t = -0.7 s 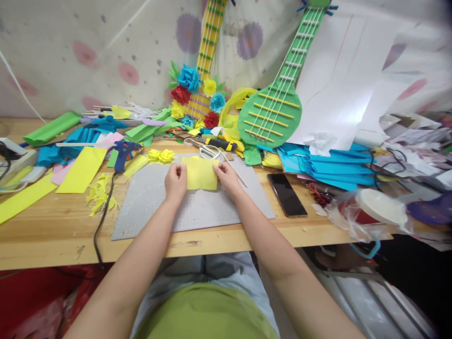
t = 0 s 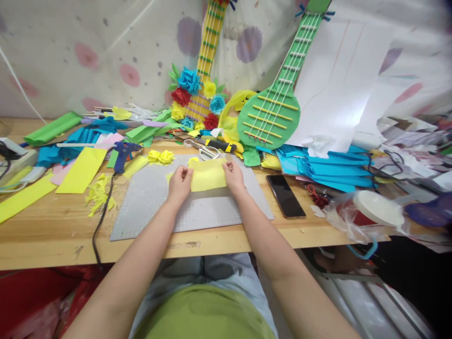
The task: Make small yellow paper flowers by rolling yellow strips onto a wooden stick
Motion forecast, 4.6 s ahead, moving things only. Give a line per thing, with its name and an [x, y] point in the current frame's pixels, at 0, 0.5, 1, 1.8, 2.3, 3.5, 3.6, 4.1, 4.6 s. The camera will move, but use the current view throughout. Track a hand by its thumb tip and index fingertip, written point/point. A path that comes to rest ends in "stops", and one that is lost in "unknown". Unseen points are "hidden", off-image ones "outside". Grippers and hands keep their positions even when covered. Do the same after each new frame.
wide yellow paper piece: [208, 175] [209, 175] [214, 175] [216, 182] [218, 188] stops
slit yellow paper piece: [135, 166] [135, 166] [135, 166] [144, 160] hidden [211, 174] stops
left hand: [192, 170]/[190, 175] [168, 168]/[165, 169] [141, 163]/[138, 164] [140, 166]/[136, 169] unknown
right hand: [224, 165]/[224, 167] [225, 163]/[225, 166] [228, 163]/[229, 167] [226, 172]/[226, 174] [224, 165]/[227, 158] [223, 166]/[230, 164] [224, 166]/[229, 163] [221, 172]/[219, 168] [221, 172]/[221, 164]

